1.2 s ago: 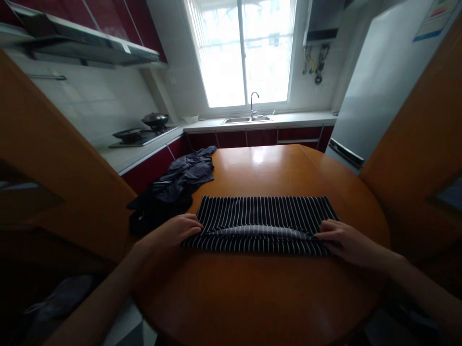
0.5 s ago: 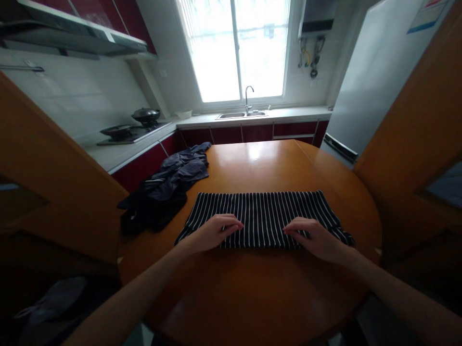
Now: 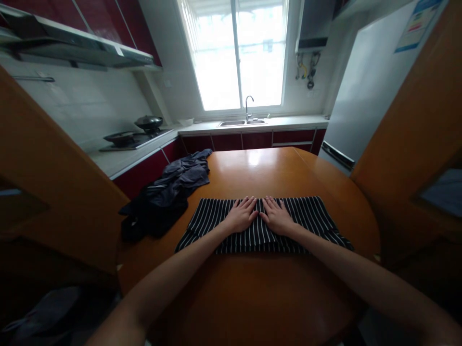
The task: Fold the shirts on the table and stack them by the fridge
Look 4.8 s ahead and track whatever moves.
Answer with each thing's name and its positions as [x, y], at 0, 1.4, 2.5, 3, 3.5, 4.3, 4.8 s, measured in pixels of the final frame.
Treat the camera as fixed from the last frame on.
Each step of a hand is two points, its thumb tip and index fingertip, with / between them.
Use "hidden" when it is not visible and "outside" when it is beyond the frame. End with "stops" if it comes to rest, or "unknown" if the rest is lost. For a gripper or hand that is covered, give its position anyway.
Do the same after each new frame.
left hand: [258, 212]/[259, 200] [261, 222]/[262, 209] [257, 221]/[259, 209] [252, 211]/[248, 200] [220, 209]/[212, 200] [268, 215]/[266, 202] [276, 223]/[272, 208]
right hand: [261, 212]/[262, 200] [262, 222]/[261, 209] [259, 210]/[259, 200] [260, 212]/[261, 199] [260, 212]/[260, 199] [296, 208]/[303, 199] [316, 207]/[319, 198]

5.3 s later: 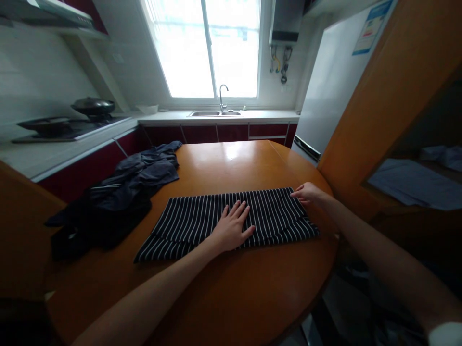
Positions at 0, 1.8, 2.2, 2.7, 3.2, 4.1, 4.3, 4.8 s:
black shirt with white stripes: [231, 222] [232, 216] [229, 218] [204, 221] [205, 230] [198, 227] stops
left hand: [255, 227]/[251, 207] [243, 206]/[242, 193] [234, 190]/[234, 182] [184, 192]/[173, 180] [190, 208]/[193, 203] [171, 225]/[167, 205] [171, 225]/[167, 205] [168, 216]/[162, 205]
right hand: [288, 196]/[293, 193] [259, 172]/[264, 174] [249, 169]/[254, 169] unknown

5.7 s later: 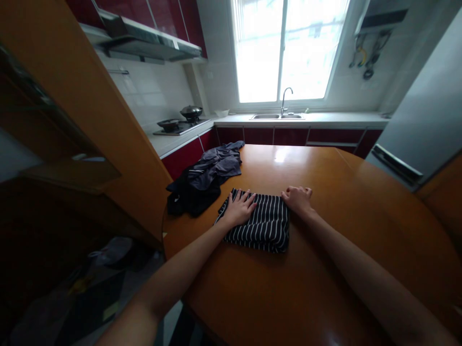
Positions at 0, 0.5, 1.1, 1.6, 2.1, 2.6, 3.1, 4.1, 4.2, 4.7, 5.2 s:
left hand: [255, 205]/[255, 195] [255, 204]/[255, 195] [255, 204]/[256, 194] [276, 216]/[277, 203] [286, 234]/[288, 216] [226, 210]/[226, 207] [220, 208]/[222, 199] [247, 201]/[248, 192] stops
right hand: [284, 192]/[287, 194] [272, 242]/[264, 219] [290, 249]/[270, 226] [286, 216]/[277, 211] [281, 193]/[279, 194] [283, 193]/[280, 192] [281, 192]/[279, 193] [256, 229]/[263, 207] [259, 237]/[265, 213] [257, 209]/[264, 196] [286, 195]/[291, 188]

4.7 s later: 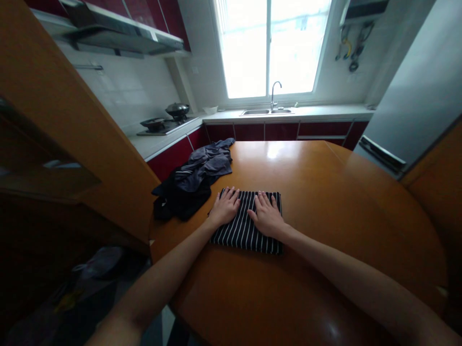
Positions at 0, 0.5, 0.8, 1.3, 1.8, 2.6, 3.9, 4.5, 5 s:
black shirt with white stripes: [247, 220] [250, 218] [248, 219] [249, 220] [245, 219] [250, 215] [353, 174] [350, 172] [348, 172]
left hand: [239, 200]/[239, 190] [239, 201]/[239, 190] [239, 201]/[239, 190] [239, 200]/[239, 190] [215, 199]/[213, 197] [229, 208]/[224, 205] [331, 167]/[324, 166] [347, 194]/[348, 184] [343, 192]/[348, 184]
right hand: [249, 208]/[256, 194] [278, 192]/[283, 184] [250, 242]/[248, 220] [292, 244]/[288, 223] [287, 217]/[285, 211] [279, 211]/[285, 212] [384, 170]/[384, 168] [377, 174]/[385, 171] [362, 160]/[365, 160]

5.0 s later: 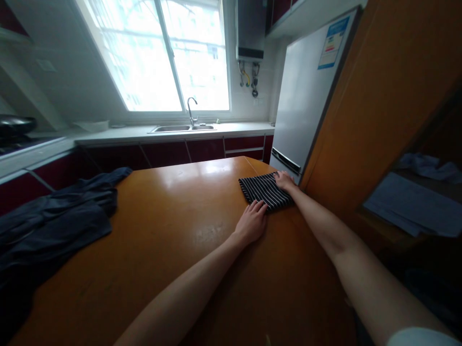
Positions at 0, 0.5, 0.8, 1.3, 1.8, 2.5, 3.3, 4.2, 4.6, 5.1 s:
black shirt with white stripes: [266, 190] [272, 190] [273, 189] [275, 187] [277, 193] stops
purple-gray shirt: [58, 221] [58, 221] [58, 221] [58, 221] [58, 221] [58, 221] [58, 221] [58, 221] [64, 235] [67, 235]
left hand: [265, 216]/[268, 205] [259, 215]/[269, 205] [261, 215]/[270, 204] [262, 216]/[268, 206] [222, 233]/[230, 228] [180, 273]/[184, 250] [184, 280]/[190, 257] [86, 265]/[94, 249] [20, 290]/[11, 284] [54, 273]/[78, 253]
right hand: [274, 175]/[277, 173] [282, 175]/[288, 171] [285, 175]/[293, 173] [250, 186]/[251, 181] [226, 223]/[228, 211] [184, 278]/[187, 253] [196, 273]/[198, 252] stops

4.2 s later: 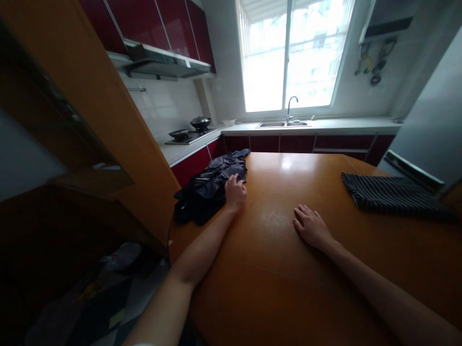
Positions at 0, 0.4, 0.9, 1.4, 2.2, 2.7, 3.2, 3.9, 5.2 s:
purple-gray shirt: [222, 174] [224, 174] [226, 175] [241, 182] [244, 184] [253, 191] [271, 200] [271, 199] [290, 182]
left hand: [243, 187]/[244, 182] [223, 187]/[220, 184] [233, 186]/[238, 182] [266, 202]/[270, 199] [245, 192]/[248, 189] [268, 203]/[271, 204] [278, 203]/[283, 204] [261, 200]/[256, 191] [278, 177]/[279, 173]
right hand: [295, 219]/[294, 210] [295, 219]/[294, 210] [295, 219]/[295, 210] [295, 219]/[295, 209] [295, 219]/[294, 209] [299, 210]/[296, 203] [292, 211]/[290, 205] [297, 222]/[284, 213] [314, 189]/[302, 185]

